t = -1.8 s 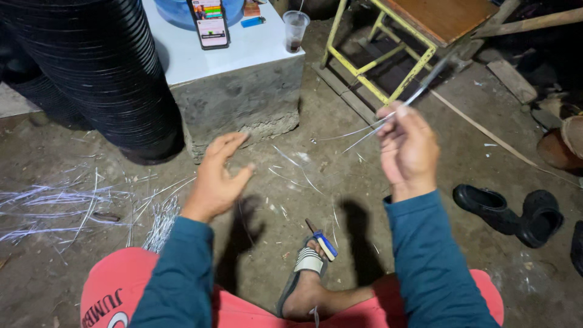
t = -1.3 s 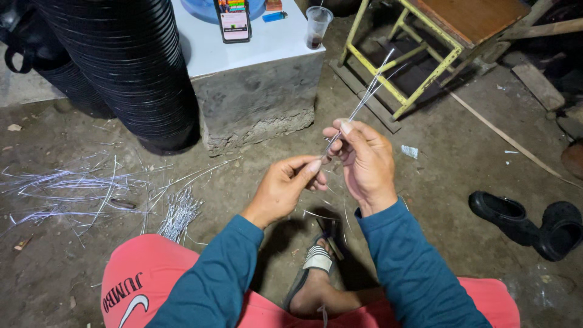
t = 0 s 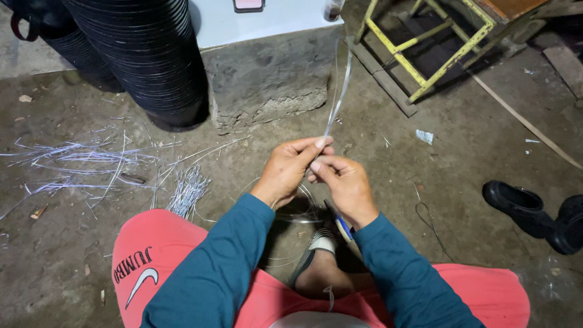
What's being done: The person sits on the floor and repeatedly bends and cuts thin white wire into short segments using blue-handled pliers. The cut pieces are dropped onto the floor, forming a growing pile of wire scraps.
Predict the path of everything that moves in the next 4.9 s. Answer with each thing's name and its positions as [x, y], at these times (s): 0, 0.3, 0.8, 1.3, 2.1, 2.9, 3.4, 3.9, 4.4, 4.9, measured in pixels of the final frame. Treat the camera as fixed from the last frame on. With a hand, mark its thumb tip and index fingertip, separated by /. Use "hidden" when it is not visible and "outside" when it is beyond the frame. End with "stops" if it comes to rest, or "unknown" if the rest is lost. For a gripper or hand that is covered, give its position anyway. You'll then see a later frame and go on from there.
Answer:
blue-handled pliers: [342, 224] [342, 224] [342, 224] [342, 224] hidden [333, 216] [339, 201] [333, 191] stops
bunch of long thin white wire: [321, 150] [343, 151] [341, 155] [338, 159] [322, 183] [318, 183] [311, 180] [311, 181] [314, 184] [313, 190]
left hand: [321, 140]/[334, 142] [319, 159]/[338, 173] [324, 168]/[325, 169] [323, 171]/[326, 171] [322, 173]/[323, 173] [305, 160]/[304, 161] [301, 160]/[300, 162] [312, 166]/[310, 167] [315, 174]/[315, 174] [314, 177]/[312, 179]
right hand: [317, 165]/[310, 164] [360, 137]/[354, 133] [368, 136]/[363, 133] [364, 140]/[358, 137] [326, 181]/[318, 183] [324, 226]/[339, 221] [339, 209]/[338, 210] [327, 202]/[326, 211] [326, 195]/[331, 203] [327, 197]/[330, 203]

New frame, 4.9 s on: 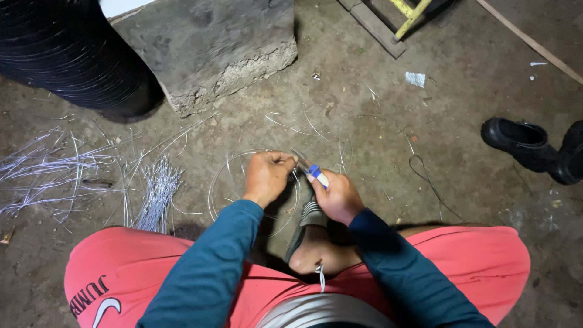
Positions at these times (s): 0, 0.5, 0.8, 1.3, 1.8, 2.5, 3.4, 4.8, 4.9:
blue-handled pliers: [314, 171] [323, 185] [336, 195] [348, 216] stops
bunch of long thin white wire: [295, 173] [294, 172] [272, 161] [273, 173] [279, 172] [236, 91] [257, 142] [259, 179] [268, 169]
left hand: [294, 159]/[293, 161] [279, 153]/[278, 157] [245, 126]/[249, 129] [255, 128]/[260, 126] [230, 103]/[239, 103] outside outside [189, 134]/[165, 114] [208, 135]/[208, 125]
right hand: [312, 179]/[316, 184] [322, 194]/[332, 198] [335, 209]/[346, 206] [317, 166]/[308, 159] [341, 130]/[339, 130] [576, 82]/[568, 67] [280, 154]/[277, 150] [307, 153]/[306, 148] [308, 151]/[307, 146]

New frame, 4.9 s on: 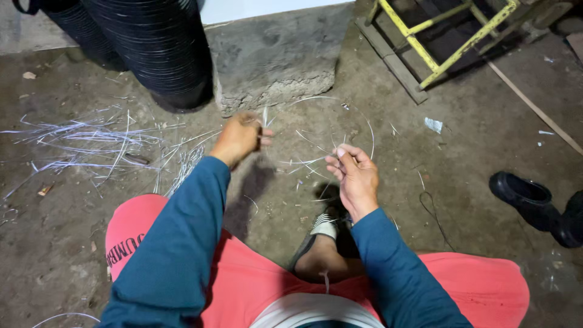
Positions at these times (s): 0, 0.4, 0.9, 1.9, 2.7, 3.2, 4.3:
bunch of long thin white wire: [302, 162] [316, 159] [337, 129] [330, 117] [342, 119] [336, 137] [339, 137]
left hand: [258, 123]/[258, 116] [301, 161]/[302, 164] [271, 119]/[272, 123] [263, 109]/[269, 116] [263, 111]/[267, 113] [317, 154]/[321, 145] [325, 150]/[321, 147]
right hand: [342, 152]/[341, 148] [338, 147]/[336, 141] [411, 139]/[408, 136] [329, 154]/[331, 145] [415, 116]/[415, 110] [354, 157]/[352, 151] [374, 152]/[378, 134]

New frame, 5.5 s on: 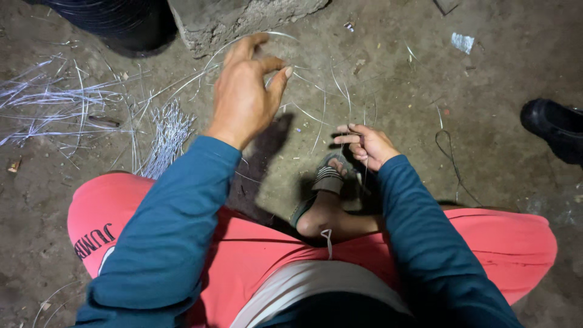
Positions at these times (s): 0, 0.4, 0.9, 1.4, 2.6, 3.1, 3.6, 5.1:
bunch of long thin white wire: [332, 100] [334, 100] [315, 130] [325, 123] [293, 78] [326, 96] [306, 123] [327, 90]
left hand: [289, 69]/[283, 61] [288, 92]/[286, 88] [313, 138]/[306, 135] [291, 100]/[300, 106] [297, 136]/[297, 135] [296, 106]/[299, 106] [291, 92]/[287, 77] [261, 84]/[276, 71]
right hand: [353, 127]/[339, 131] [346, 119]/[331, 126] [322, 137]/[313, 133] [346, 109]/[351, 101] [318, 96]/[312, 101] [319, 113]/[312, 116] [307, 142]/[312, 150] [376, 121]/[369, 130]

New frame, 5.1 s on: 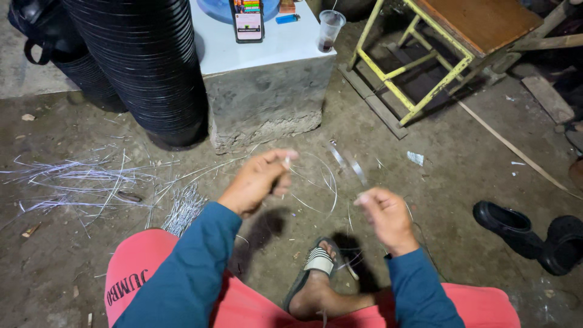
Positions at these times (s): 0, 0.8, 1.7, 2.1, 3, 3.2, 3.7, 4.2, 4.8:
bunch of long thin white wire: [328, 173] [315, 163] [333, 178] [337, 182] [336, 187] [335, 190] [355, 182] [352, 187] [358, 194]
left hand: [286, 165]/[296, 158] [257, 142]/[260, 142] [257, 138]/[257, 125] [235, 130]/[237, 117] [217, 134]/[220, 132] [235, 142]/[220, 129] [347, 216]/[346, 217] [251, 130]/[260, 127] [220, 115]/[229, 110]
right hand: [363, 198]/[358, 204] [393, 224]/[390, 230] [392, 208]/[382, 210] [398, 205]/[389, 208] [393, 201]/[383, 199] [383, 201]/[374, 197] [349, 196]/[343, 194] [412, 193]/[397, 194] [468, 194]/[452, 189]

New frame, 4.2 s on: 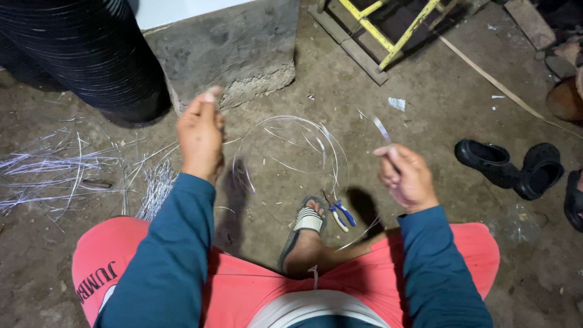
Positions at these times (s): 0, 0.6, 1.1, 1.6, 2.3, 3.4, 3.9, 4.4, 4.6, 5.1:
bunch of long thin white wire: [330, 150] [336, 157] [345, 167] [338, 167] [314, 151] [330, 164] [340, 139] [319, 147] [320, 149] [310, 143]
left hand: [210, 97]/[221, 93] [170, 82]/[181, 76] [116, 87]/[133, 99] [97, 98]/[103, 110] [104, 70]/[109, 42] [318, 213]/[328, 205] [273, 214]/[297, 160] [264, 123]/[276, 117] [244, 110]/[259, 104] [271, 132]/[280, 142]
right hand: [394, 151]/[378, 153] [451, 146]/[435, 142] [472, 150]/[459, 146] [481, 146]/[468, 140] [492, 133]/[478, 126] [414, 119]/[396, 120] [346, 152]/[331, 156] [285, 209]/[280, 206] [278, 231]/[274, 227] [317, 165]/[305, 159]

